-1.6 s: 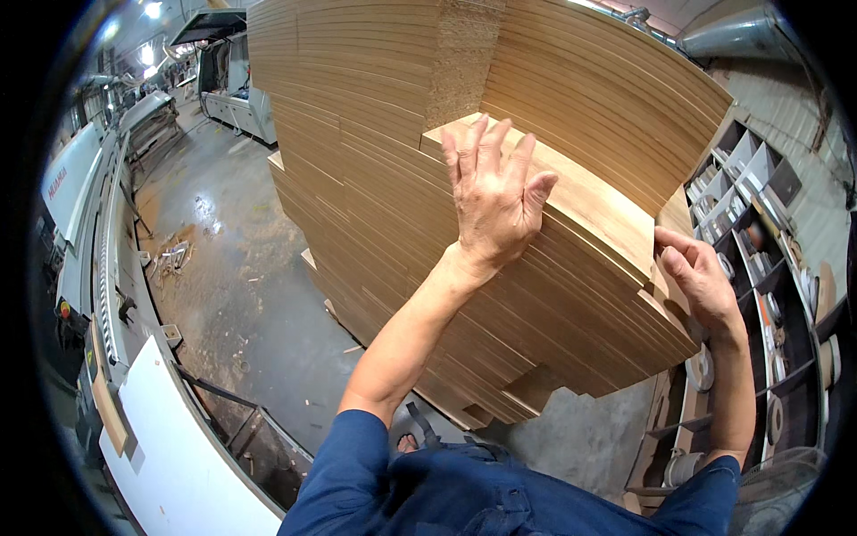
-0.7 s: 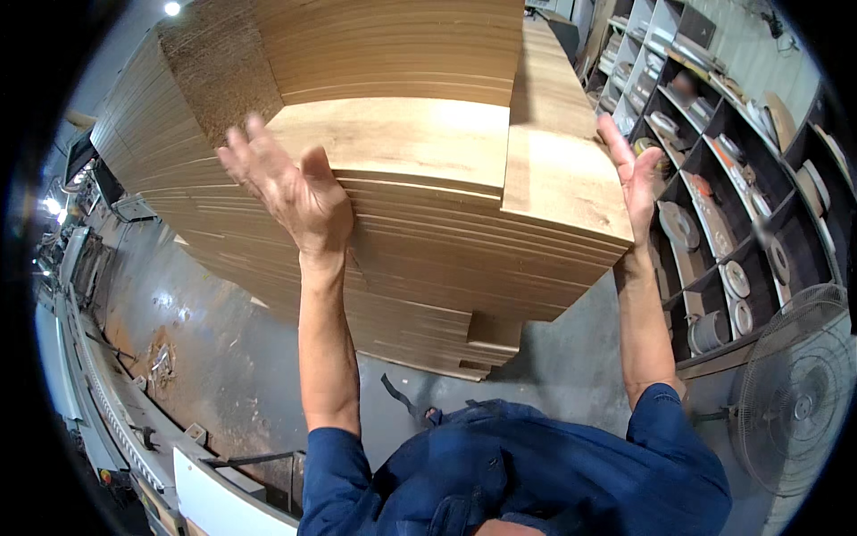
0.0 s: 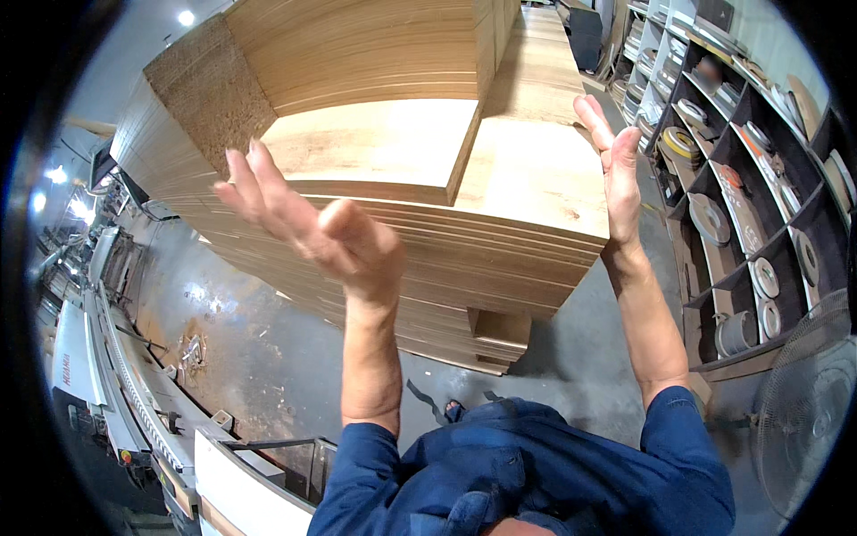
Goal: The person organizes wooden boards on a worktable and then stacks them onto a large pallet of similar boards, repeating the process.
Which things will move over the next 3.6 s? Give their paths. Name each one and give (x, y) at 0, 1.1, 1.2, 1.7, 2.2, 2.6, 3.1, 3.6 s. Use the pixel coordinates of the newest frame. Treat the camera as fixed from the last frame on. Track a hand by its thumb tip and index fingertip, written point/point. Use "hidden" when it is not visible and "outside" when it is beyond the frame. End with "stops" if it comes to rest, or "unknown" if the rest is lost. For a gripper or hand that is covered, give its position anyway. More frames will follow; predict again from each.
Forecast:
left hand: (361, 181)/(294, 122) (383, 250)/(313, 233) (373, 268)/(310, 250) (399, 258)/(339, 254) (291, 253)/(285, 256) (269, 269)/(265, 267) (291, 254)/(278, 263) (268, 229)/(244, 241)
right hand: (640, 134)/(576, 107) (604, 167)/(573, 138) (611, 176)/(584, 151) (583, 198)/(555, 175) (585, 189)/(555, 171) (576, 199)/(553, 189) (585, 209)/(561, 204) (634, 164)/(579, 151)

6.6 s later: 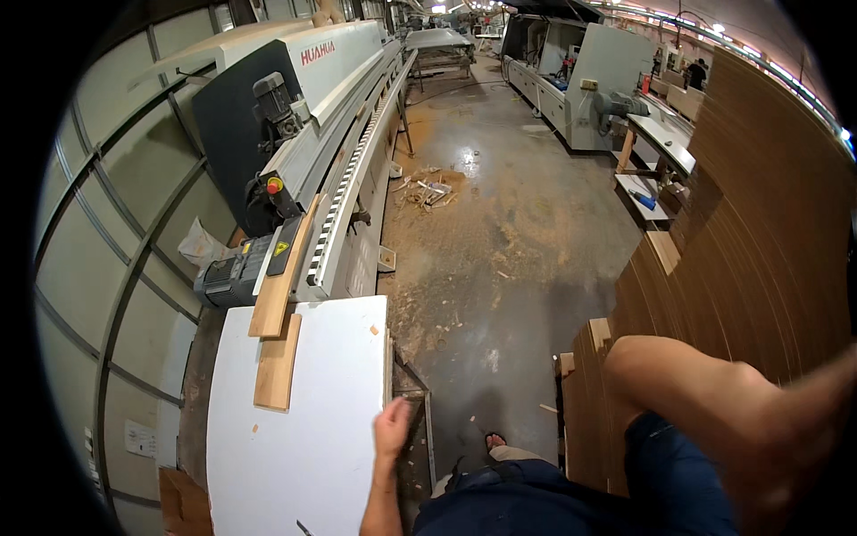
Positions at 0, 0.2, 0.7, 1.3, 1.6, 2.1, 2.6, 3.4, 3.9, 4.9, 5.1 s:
stack of short wooden boards: (276, 367) (276, 367) (276, 367) (276, 367) (276, 367) (276, 294) (290, 307) (293, 316) (308, 319) (300, 315) (292, 325)
light wooden board: (273, 297) (273, 297) (211, 324) (220, 262) (247, 242) (260, 250) (276, 270) hidden hidden hidden hidden
light wooden board: hidden hidden (278, 275) (278, 275) (278, 275) (278, 275) (278, 275) (306, 393) (310, 387) (310, 381) (308, 362)
left hand: (406, 408)/(404, 402) (324, 403)/(311, 398) (302, 367)/(265, 363) (291, 380)/(259, 374) (293, 391)/(259, 386) (326, 404)/(292, 399) (340, 410)/(294, 390) (339, 447)/(295, 426) (331, 449)/(293, 425) (336, 442)/(293, 418) (342, 433)/(297, 408)

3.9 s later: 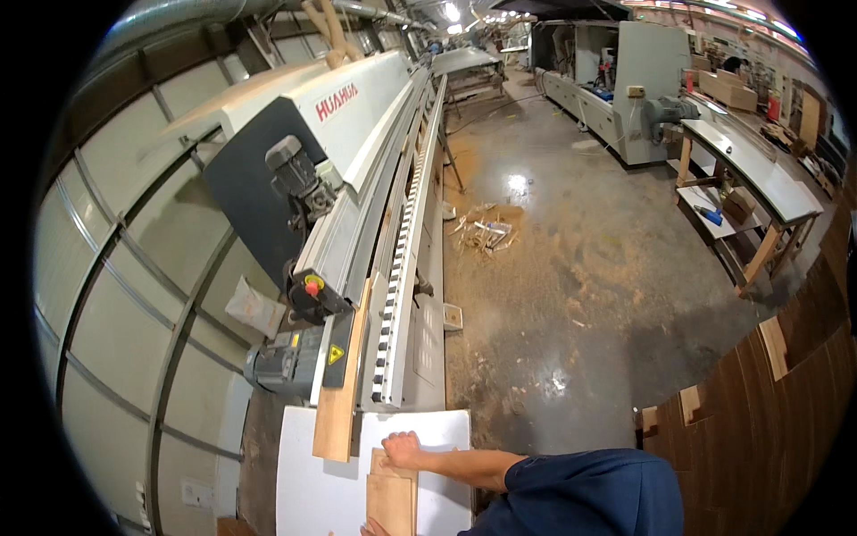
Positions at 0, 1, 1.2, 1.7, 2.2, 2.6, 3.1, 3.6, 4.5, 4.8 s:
light wooden board: (337, 409) (337, 409) (337, 409) (337, 409) (337, 409) (337, 409) (337, 409) (345, 466) (378, 506) (390, 498)
light wooden board: hidden (336, 392) (336, 392) (329, 404) (344, 480) (350, 505) (357, 496) (361, 496) hidden hidden
left hand: outside/(371, 522) outside/(372, 518) (425, 531)/(375, 509) (428, 520)/(375, 500) (410, 498)/(359, 491) (423, 529)/(377, 515) (425, 526)/(379, 512) (374, 493)/(345, 475) (426, 534)/(380, 517) (429, 531)/(381, 515)
right hand: (382, 459)/(391, 449) (394, 444)/(397, 443) (386, 421)/(393, 425) (354, 403)/(361, 408) (406, 514)/(408, 515) outside/(405, 535) (381, 436)/(376, 418) (420, 472)/(403, 455) (378, 513)/(363, 486) (375, 460)/(373, 441)

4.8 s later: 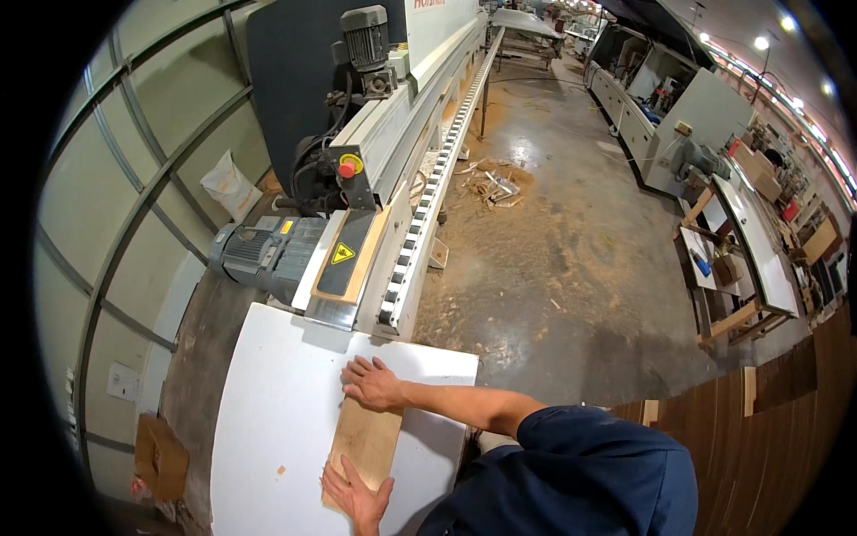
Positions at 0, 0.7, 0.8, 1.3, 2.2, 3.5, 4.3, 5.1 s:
light wooden board: (364, 261) (326, 302) (332, 306) (351, 449) (359, 449) (368, 457) (368, 457) hidden
light wooden board: hidden hidden hidden (444, 135) (444, 135) (444, 135) (342, 383) (308, 476)
left hand: (391, 485)/(341, 460) (348, 342)/(305, 308) (347, 352)/(304, 317) (379, 501)/(326, 473) (370, 474)/(322, 455) (365, 303)/(314, 279) (348, 417)/(298, 384) (373, 496)/(316, 482)
right hand: (345, 395)/(343, 370) (414, 386)/(409, 365) (413, 384)/(409, 363) (343, 470)/(322, 444) (374, 375)/(376, 355) (408, 378)/(406, 356) (400, 385)/(397, 359) (338, 370)/(350, 345)

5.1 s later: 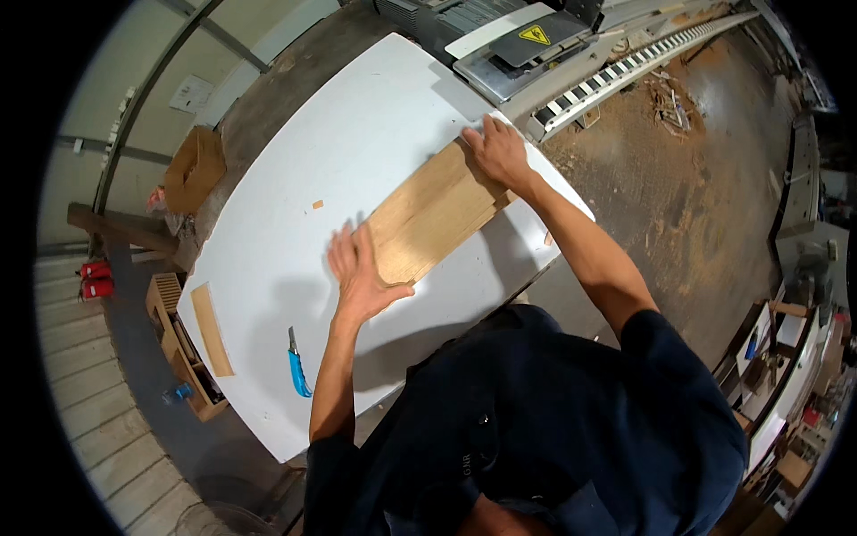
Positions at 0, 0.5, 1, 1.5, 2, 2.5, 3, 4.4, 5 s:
stack of short wooden boards: (431, 214) (430, 216) (417, 218) (418, 230) (417, 246) (426, 272) (496, 444) outside outside
light wooden board: (423, 208) (405, 262) hidden hidden hidden hidden hidden hidden hidden
left hand: (399, 281)/(353, 234) (381, 248)/(383, 249) (378, 277)/(349, 253) (380, 286)/(341, 254) (364, 299)/(337, 266) (357, 317)/(347, 271) (449, 426)/(478, 401) outside outside
right hand: (459, 136)/(483, 123) (475, 158)/(490, 170) (486, 226)/(485, 164) (480, 239)/(484, 167) (479, 258)/(485, 194) (485, 312)/(501, 254) (490, 501)/(517, 491) outside outside

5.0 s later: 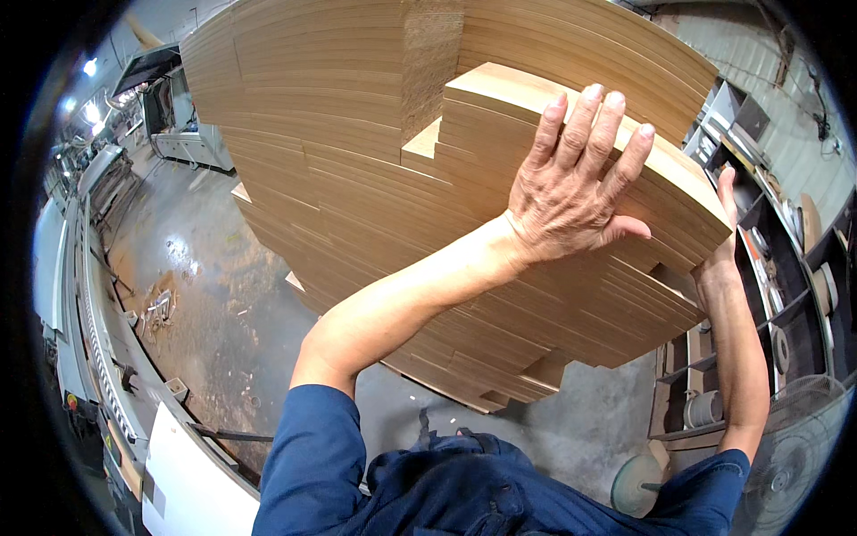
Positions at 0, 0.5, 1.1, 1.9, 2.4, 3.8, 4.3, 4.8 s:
stack of short wooden boards: (576, 167) (576, 153) (587, 169) (578, 165) (559, 156) hidden hidden hidden
light wooden board: hidden hidden hidden hidden (127, 482) (127, 482) (127, 482) (168, 516)
left hand: (651, 241)/(648, 134) (632, 233)/(626, 117) (560, 147)/(504, 39) (549, 122)/(464, 25) (468, 138)/(384, 105) (291, 447)/(270, 433) (204, 489)/(194, 493) (226, 529)/outside
right hand: (729, 169)/(666, 164) (719, 163)/(654, 155) (702, 148)/(651, 137) (707, 131)/(646, 117) (763, 157)/(734, 124) (197, 411)/(205, 421) (184, 441)/(190, 447) (180, 447)/(187, 452)

